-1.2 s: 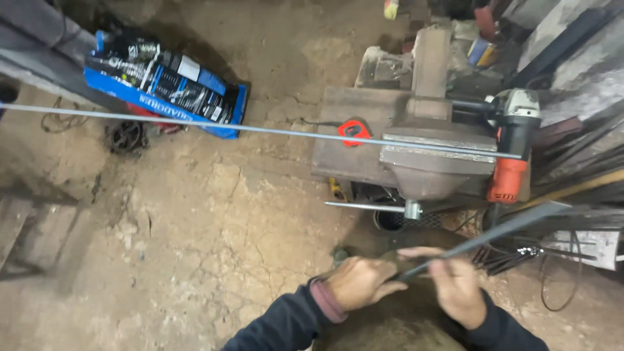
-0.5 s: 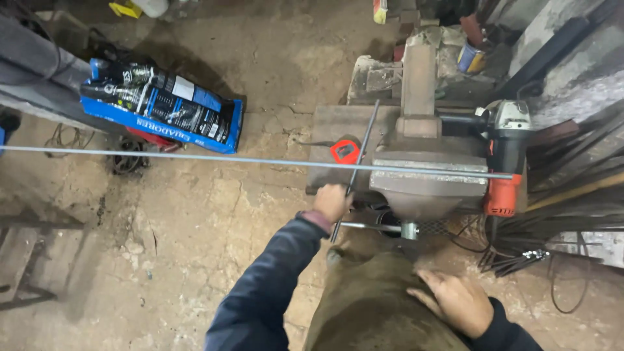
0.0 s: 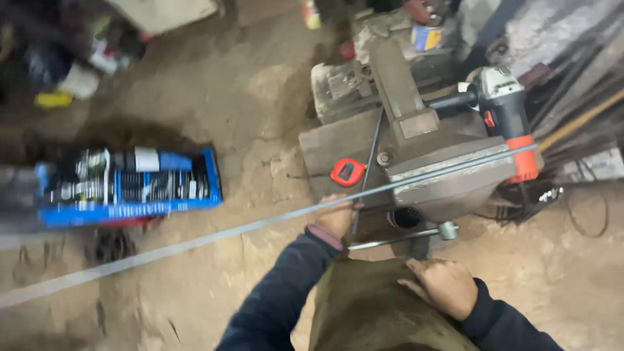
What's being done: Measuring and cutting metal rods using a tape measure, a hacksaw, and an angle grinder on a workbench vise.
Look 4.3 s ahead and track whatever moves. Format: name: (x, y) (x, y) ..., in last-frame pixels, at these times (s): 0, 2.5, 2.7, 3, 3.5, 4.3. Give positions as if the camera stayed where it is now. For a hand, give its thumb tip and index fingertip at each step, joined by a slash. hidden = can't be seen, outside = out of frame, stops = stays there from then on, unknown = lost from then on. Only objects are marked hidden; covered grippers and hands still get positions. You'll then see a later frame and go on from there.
short steel rod: (368, 173) (361, 161) stops
long steel rod: (283, 216) (423, 175) (411, 180) (421, 170) (414, 171) (412, 176)
right hand: (403, 283)/(408, 261) (493, 138)/(472, 152) (471, 155)/(521, 133) (481, 148)/(534, 127) (484, 146)/(524, 128) (494, 147)/(507, 134)

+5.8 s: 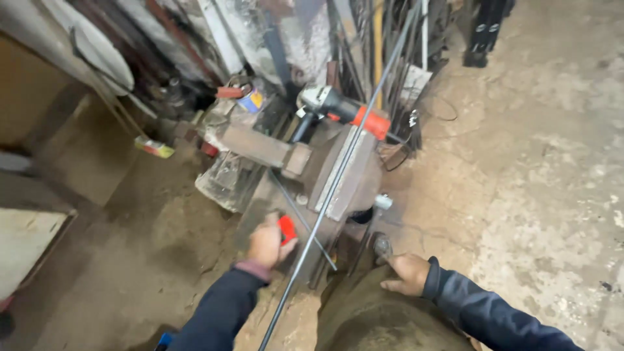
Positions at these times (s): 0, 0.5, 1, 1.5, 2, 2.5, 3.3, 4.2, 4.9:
red tape measure: (286, 229) (368, 257) (344, 183) (358, 163) (383, 131) (386, 136) (375, 134) (369, 156) (373, 154)
hacksaw with yellow handle: hidden hidden hidden hidden hidden (348, 91) hidden (483, 45) (428, 70)
left hand: (294, 239)/(276, 211) (380, 266)/(353, 224) (329, 211)/(314, 189) (386, 134)/(369, 124) (391, 133)/(373, 121) (396, 139)/(378, 126) (386, 135)/(373, 125) (386, 159)/(372, 149) (389, 157)/(373, 146)
right hand: (384, 284)/(383, 258) (389, 245)/(388, 236) outside outside (414, 75)/(418, 73) (360, 98)/(350, 92) (450, 61)/(451, 57) (520, 48)/(499, 80) (474, 69)/(460, 101)

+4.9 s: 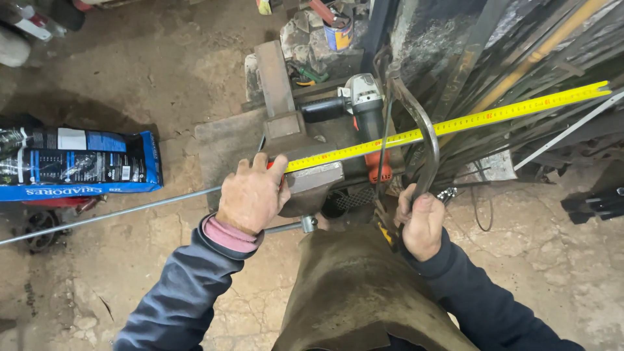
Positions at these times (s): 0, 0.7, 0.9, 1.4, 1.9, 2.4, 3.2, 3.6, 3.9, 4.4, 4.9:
red tape measure: (275, 172) (275, 170) (275, 169) (275, 169) (274, 168) (273, 165) (263, 143) (269, 125) (218, 132) (230, 171) (230, 164)
hacksaw with yellow handle: (405, 156) (402, 155) (402, 154) (403, 152) (398, 153) (399, 141) (401, 162) (398, 166) (396, 169) (391, 155) (396, 156)
left hand: (285, 187)/(280, 165) (284, 183)/(280, 165) (283, 184)/(280, 164) (284, 183)/(280, 164) (283, 182)/(278, 164) (279, 176)/(276, 160) (265, 155)/(264, 129) (271, 136)/(273, 110) (221, 141)/(219, 122) (238, 168)/(219, 141) (366, 259)/(353, 235)
right hand: (428, 199)/(404, 211) (423, 196)/(401, 210) (424, 196)/(402, 210) (423, 195)/(401, 209) (415, 196)/(396, 208) (415, 196)/(396, 209) (419, 203)/(402, 213) (419, 203)/(402, 210) (417, 206)/(398, 215) (410, 199)/(396, 214) (416, 180)/(404, 207)

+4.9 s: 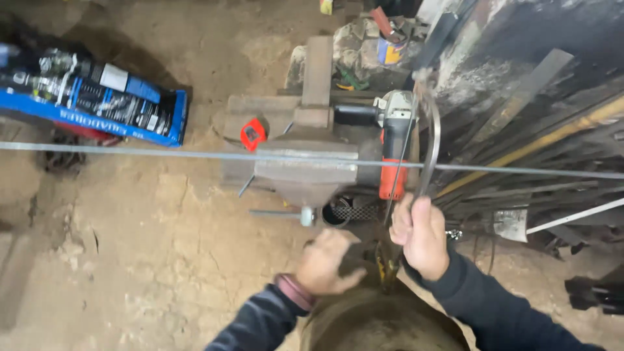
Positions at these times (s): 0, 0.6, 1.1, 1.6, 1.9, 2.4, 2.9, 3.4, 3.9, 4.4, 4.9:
hacksaw with yellow handle: (413, 171) (417, 197) (420, 218) (424, 216) (422, 199) (477, 236) (435, 148) (419, 143) (436, 110) stops
orange and black angle grinder: (396, 143) (396, 143) (396, 143) (396, 143) (396, 143) (396, 143) (396, 143) (397, 159) (424, 243) (403, 282) (407, 262)
left hand: (359, 264)/(353, 238) (424, 313)/(410, 301) (421, 327)/(405, 331) (424, 314)/(410, 321) (423, 298)/(407, 299) (405, 332)/(390, 306) (406, 239)/(391, 224) (415, 169)/(381, 163) (419, 273)/(394, 238) (412, 315)/(404, 286) (415, 285)/(409, 267)
right hand: (426, 198)/(408, 222) (442, 149)/(423, 187) (401, 168)/(410, 169) (398, 168)/(404, 171) (404, 166)/(409, 166) (463, 254)/(455, 267) (422, 164)/(428, 171) (416, 169)/(416, 158) (448, 203)/(447, 183) (405, 335)/(414, 313) (414, 328)/(418, 316)

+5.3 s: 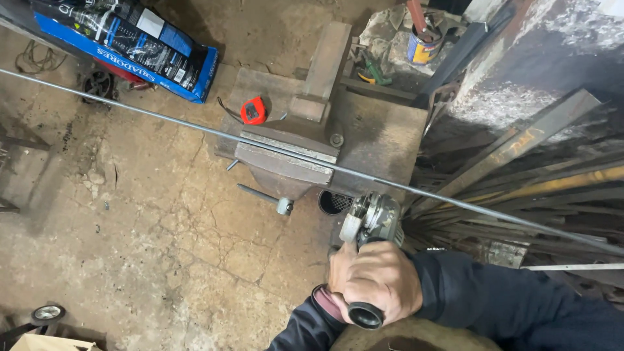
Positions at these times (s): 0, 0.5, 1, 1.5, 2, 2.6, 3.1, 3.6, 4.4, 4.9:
orange and black angle grinder: (367, 248) (366, 241) (368, 238) (375, 240) (376, 241) (374, 240) (376, 239) stops
left hand: (378, 265)/(364, 244) (380, 262)/(364, 234) (370, 273)/(365, 254) (396, 259)/(370, 244) (397, 259)/(374, 236) (395, 257)/(370, 236) (398, 255)/(377, 231) (398, 252)/(376, 226) stops
right hand: (339, 303)/(360, 298) (340, 296)/(360, 294) (342, 303)/(359, 290) (461, 214)/(480, 206) (462, 212)/(481, 210) (461, 212)/(479, 209) (460, 211)/(479, 210) (462, 208)/(482, 211) stops

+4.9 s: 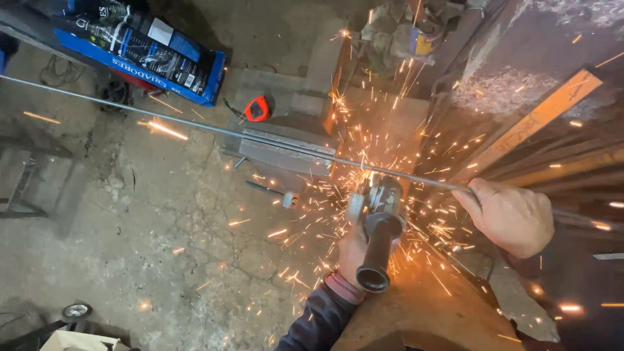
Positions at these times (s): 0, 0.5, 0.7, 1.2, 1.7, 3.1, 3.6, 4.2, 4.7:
short steel rod: hidden hidden (497, 197) (494, 201) (499, 210) (511, 212) (333, 226) (240, 195) (295, 117)
orange and black angle grinder: (373, 224) (376, 221) (372, 227) (364, 242) (366, 249) (391, 150) (394, 142) stops
left hand: (397, 241)/(374, 217) (397, 235)/(373, 206) (394, 239)/(378, 217) (379, 263)/(376, 239) (377, 271)/(377, 250) (397, 155)/(394, 149) (289, 251)/(292, 234) (222, 227)/(223, 220) (274, 149)/(271, 146)
right hand: (457, 193)/(478, 195) (457, 193)/(481, 197) (461, 193)/(484, 197) (466, 204)/(485, 195) (470, 209)/(487, 205) (497, 212)/(492, 217) (311, 232)/(304, 230) (264, 239)/(278, 219) (269, 220)/(284, 205)

